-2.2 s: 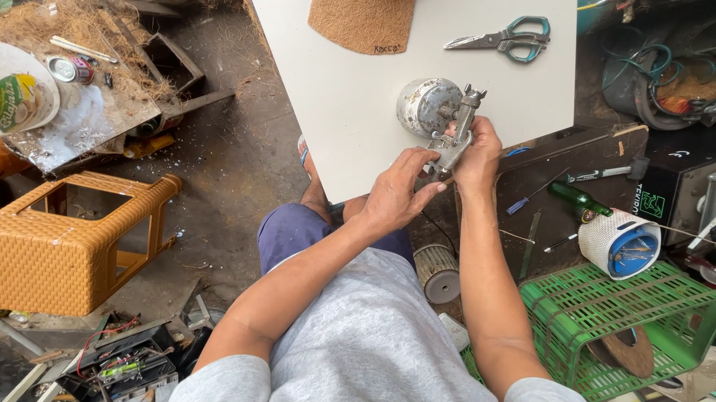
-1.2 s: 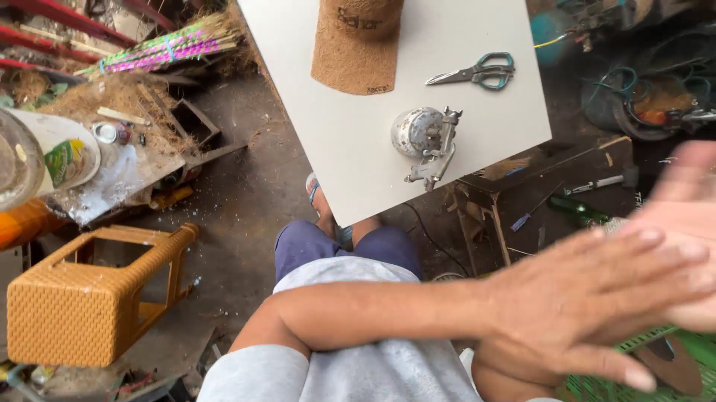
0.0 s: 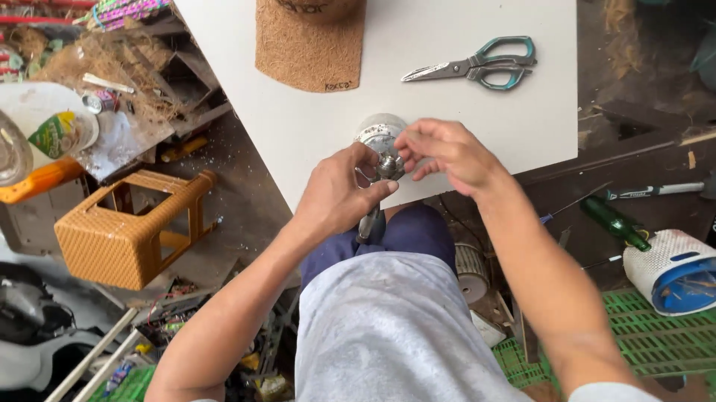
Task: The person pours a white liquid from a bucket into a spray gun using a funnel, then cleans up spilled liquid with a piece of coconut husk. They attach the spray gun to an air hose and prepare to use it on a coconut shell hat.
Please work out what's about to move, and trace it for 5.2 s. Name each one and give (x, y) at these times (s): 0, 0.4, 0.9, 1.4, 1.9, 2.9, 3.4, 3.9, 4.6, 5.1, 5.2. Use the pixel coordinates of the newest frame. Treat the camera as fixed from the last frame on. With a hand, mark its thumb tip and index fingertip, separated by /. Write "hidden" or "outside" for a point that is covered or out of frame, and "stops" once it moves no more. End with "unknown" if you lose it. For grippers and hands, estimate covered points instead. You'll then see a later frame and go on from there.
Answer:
left hand: (389, 190)/(376, 166) (391, 186)/(377, 167) (394, 183)/(377, 163) (398, 183)/(379, 164) (399, 183)/(379, 164) (397, 185)/(379, 166) (395, 185)/(380, 165) (396, 184)/(380, 164) (388, 182)/(395, 164) (450, 194)/(418, 111) (483, 194)/(455, 98)
right hand: (409, 143)/(401, 147) (385, 159)/(390, 159) (403, 163)/(387, 123) (394, 167)/(390, 140) (393, 167)/(385, 130) (400, 150)/(369, 132) (403, 150)/(390, 141) (407, 144)/(400, 123) (536, 114)/(532, 108) (540, 118)/(518, 91) (546, 167)/(507, 96)

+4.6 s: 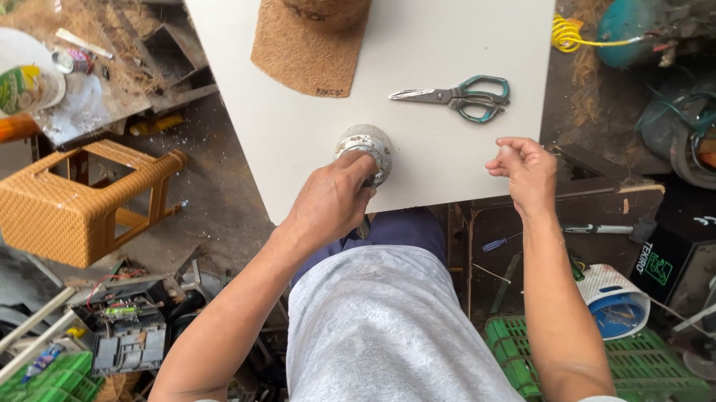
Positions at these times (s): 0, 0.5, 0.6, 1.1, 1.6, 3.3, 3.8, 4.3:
yellow coiled air hose: (566, 35) (566, 35) (566, 35) (566, 35) (566, 35) (566, 35) outside outside
left hand: (365, 191)/(374, 175) (420, 211)/(402, 135) (447, 216)/(435, 131) (38, 213)/(174, 59) (182, 72)/(210, 67) outside unknown
right hand: (503, 149)/(500, 143) (503, 156)/(489, 129) (501, 200)/(478, 135) (390, 81)/(398, 5) (448, 64)/outside outside outside outside

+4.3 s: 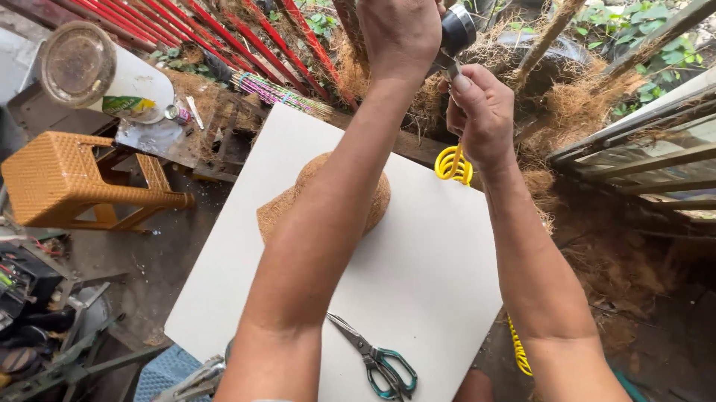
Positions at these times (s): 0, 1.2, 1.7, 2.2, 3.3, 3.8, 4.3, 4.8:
yellow coiled air hose: (454, 165) (548, 323) (526, 346) (526, 327) outside outside outside outside
left hand: outside/(436, 9) (348, 78)/(343, 72) unknown
right hand: (457, 77)/(445, 88) outside outside outside outside unknown

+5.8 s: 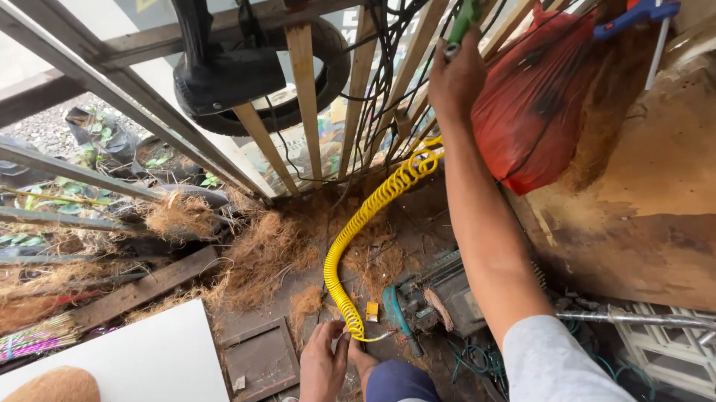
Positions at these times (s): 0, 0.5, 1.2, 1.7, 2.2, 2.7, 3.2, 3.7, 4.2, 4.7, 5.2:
green spray gun with silver cup: (467, 18) (445, 21) (427, 31) hidden hidden hidden hidden hidden hidden hidden hidden
yellow coiled air hose: (356, 226) (342, 225) (322, 258) outside outside outside outside outside outside outside outside
left hand: (348, 335)/(346, 329) (337, 354)/(334, 347) (326, 352)/(313, 329) outside outside outside outside outside unknown
right hand: (439, 43)/(458, 25) (417, 31)/(437, 24) (396, 158)/(412, 141) (279, 382)/(273, 366) outside outside outside outside outside outside outside

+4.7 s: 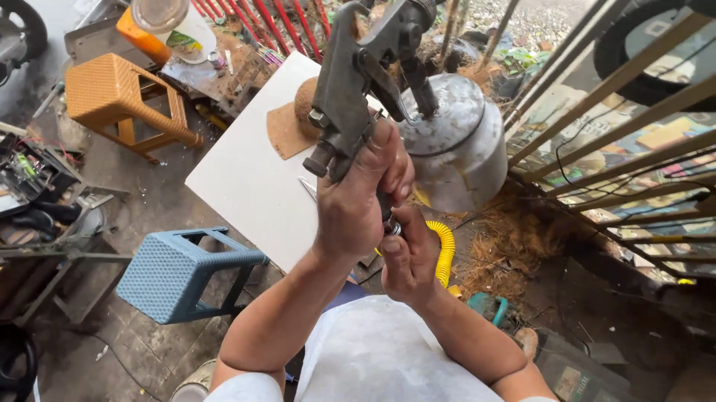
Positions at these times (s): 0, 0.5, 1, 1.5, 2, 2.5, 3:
silver spray gun with metal canister: (408, 117) (460, 134) (505, 199) (550, 159) (548, 156) (552, 162) (542, 174)
yellow coiled air hose: (444, 248) (436, 274) (439, 228) (461, 233) (452, 234) (453, 237) (443, 242)
left hand: (382, 122)/(393, 185) (510, 200)/(485, 172) (543, 258)/(519, 216) (422, 268)/(417, 257) (404, 266)/(402, 256) (412, 268)/(410, 257) (402, 266)/(397, 248)
right hand: (401, 240)/(384, 222) (463, 229)/(447, 226) (512, 204)/(519, 202) (553, 153)/(553, 157) (555, 147)/(554, 153) (559, 158)/(561, 171) (559, 160)/(548, 171)

